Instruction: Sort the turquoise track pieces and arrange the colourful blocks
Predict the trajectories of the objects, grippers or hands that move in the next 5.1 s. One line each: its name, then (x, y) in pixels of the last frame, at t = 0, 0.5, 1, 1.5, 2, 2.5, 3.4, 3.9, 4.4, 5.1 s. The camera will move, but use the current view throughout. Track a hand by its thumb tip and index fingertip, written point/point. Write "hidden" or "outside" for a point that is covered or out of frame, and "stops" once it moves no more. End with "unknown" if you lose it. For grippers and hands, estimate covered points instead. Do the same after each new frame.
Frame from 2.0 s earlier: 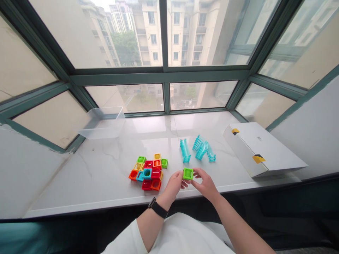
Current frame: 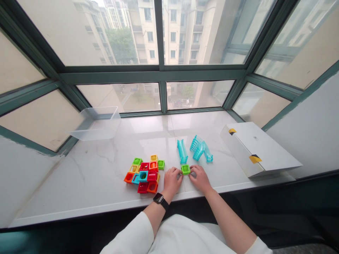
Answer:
red cube block: (153, 176) (153, 176) (153, 176) (153, 176) (153, 178) (159, 176) (168, 179) (168, 182) (170, 185) (171, 178)
left hand: (181, 175)/(183, 175) (179, 183)/(179, 178) (139, 177)/(137, 169) (152, 177)/(154, 167) (154, 188)/(154, 167) (153, 188)/(154, 168) (163, 188)/(166, 182) (164, 193)/(170, 185) (169, 196)/(163, 187) (167, 184)/(172, 179)
right hand: (191, 174)/(190, 174) (194, 177)/(194, 176) (176, 181)/(175, 182) (158, 184)/(152, 176) (158, 183)/(152, 178) (163, 183)/(163, 179) (173, 184)/(174, 169) (173, 187)/(173, 170) (172, 190)/(171, 171) (175, 187)/(178, 167)

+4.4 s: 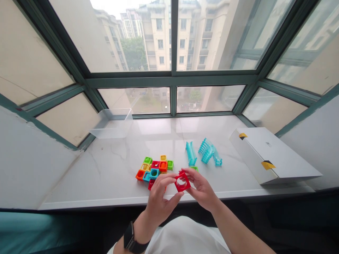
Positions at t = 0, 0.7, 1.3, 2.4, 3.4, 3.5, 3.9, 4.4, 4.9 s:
red cube block: (182, 181) (183, 175) (196, 174) (208, 171) stops
orange cube block: (163, 166) (163, 166) (163, 166) (163, 166) (163, 166) (163, 166) (164, 166) (176, 165) (184, 169)
left hand: (181, 192)/(176, 182) (179, 181)/(183, 177) (191, 177)/(194, 177) (149, 165)/(148, 168) (159, 173)/(158, 163) (160, 174)/(159, 163) (162, 180)/(159, 162) (165, 179)/(159, 162) (179, 178)/(175, 165)
right hand: (184, 186)/(182, 169) (187, 184)/(189, 165) (193, 181)/(197, 165) (205, 174)/(208, 164) (196, 173)/(194, 167) (187, 173)/(185, 165) (166, 172)/(163, 162) (177, 169)/(178, 162) (188, 173)/(185, 167)

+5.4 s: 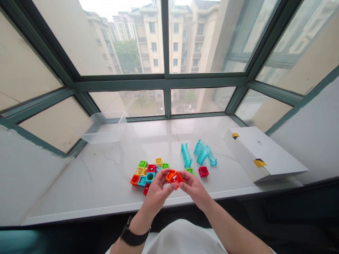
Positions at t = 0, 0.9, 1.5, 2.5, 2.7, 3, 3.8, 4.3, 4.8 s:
orange cube block: (174, 179) (181, 181) (212, 176) (217, 172) stops
left hand: (176, 183)/(172, 172) (181, 181)/(181, 176) (174, 183)/(173, 178) (171, 184)/(169, 182) (170, 184)/(169, 182) (170, 183)/(169, 181) (168, 183)/(168, 181) (168, 183)/(167, 181) (156, 179)/(156, 175)
right hand: (179, 184)/(176, 174) (179, 190)/(180, 171) (209, 183)/(213, 168) (215, 175)/(219, 165) (218, 171)/(222, 163) (220, 161)/(217, 165) (215, 161)/(214, 166) (215, 173)/(217, 163) (215, 172)/(217, 163)

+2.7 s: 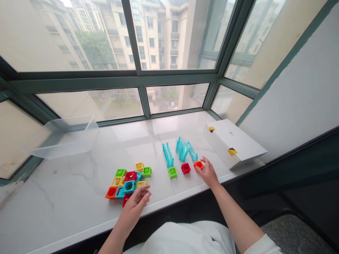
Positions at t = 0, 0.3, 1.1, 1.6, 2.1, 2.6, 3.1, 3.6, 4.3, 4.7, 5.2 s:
blue cube block: (130, 186) (130, 186) (130, 186) (130, 186) (130, 186) (130, 186) (130, 186) (128, 189) (123, 185) (144, 177) (147, 183)
left hand: (150, 191)/(150, 188) (149, 191)/(150, 188) (147, 190)/(148, 187) (146, 191)/(147, 187) (132, 189)/(134, 184) (129, 188)/(121, 179) (133, 190)/(128, 182) (132, 193)/(128, 183) (120, 189)/(123, 179) (138, 180)/(151, 175) (142, 183)/(155, 181)
right hand: (198, 166)/(202, 157) (200, 156)/(198, 161) (196, 157)/(196, 161) (197, 168)/(198, 158) (196, 167)/(198, 158) (196, 167)/(195, 160) (148, 193)/(141, 179) (139, 194)/(132, 179) (140, 193)/(137, 171) (152, 187)/(151, 170) (157, 189)/(151, 175)

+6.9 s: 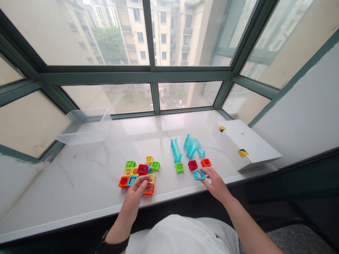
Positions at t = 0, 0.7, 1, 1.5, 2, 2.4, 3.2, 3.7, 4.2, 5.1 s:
red cube block: (142, 169) (142, 169) (142, 169) (142, 169) (142, 169) (143, 170) (166, 169) (174, 177) (169, 181) (171, 178)
left hand: (147, 180)/(149, 178) (145, 179)/(146, 177) (139, 178)/(141, 175) (131, 177)/(129, 172) (145, 184)/(138, 169) (145, 186)/(137, 172) (148, 180)/(149, 171) (170, 184)/(170, 170) (170, 184)/(166, 174) (169, 178)/(168, 172)
right hand: (203, 179)/(199, 170) (203, 182)/(197, 173) (203, 182)/(197, 172) (203, 181)/(200, 169) (171, 177)/(166, 169) (145, 177)/(145, 164) (168, 176)/(170, 165) (178, 184)/(176, 172) (172, 188)/(172, 174) (172, 185)/(173, 173)

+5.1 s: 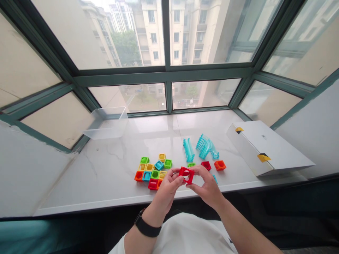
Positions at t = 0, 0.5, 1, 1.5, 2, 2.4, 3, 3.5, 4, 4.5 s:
red cube block: (186, 176) (187, 175) (203, 182) (226, 168) (215, 164) (209, 164) stops
left hand: (184, 175)/(182, 170) (187, 179)/(183, 170) (202, 187)/(199, 177) (205, 171)/(207, 160) (203, 168)/(205, 158) (203, 169)/(203, 157) (203, 169)/(203, 157) (203, 170)/(203, 159) (202, 171)/(203, 157) (171, 167)/(168, 159)
right hand: (186, 183)/(187, 171) (192, 180)/(188, 168) (205, 185)/(198, 174) (222, 172)/(222, 161) (217, 169)/(210, 159) (214, 168)/(206, 160) (213, 168)/(203, 159) stops

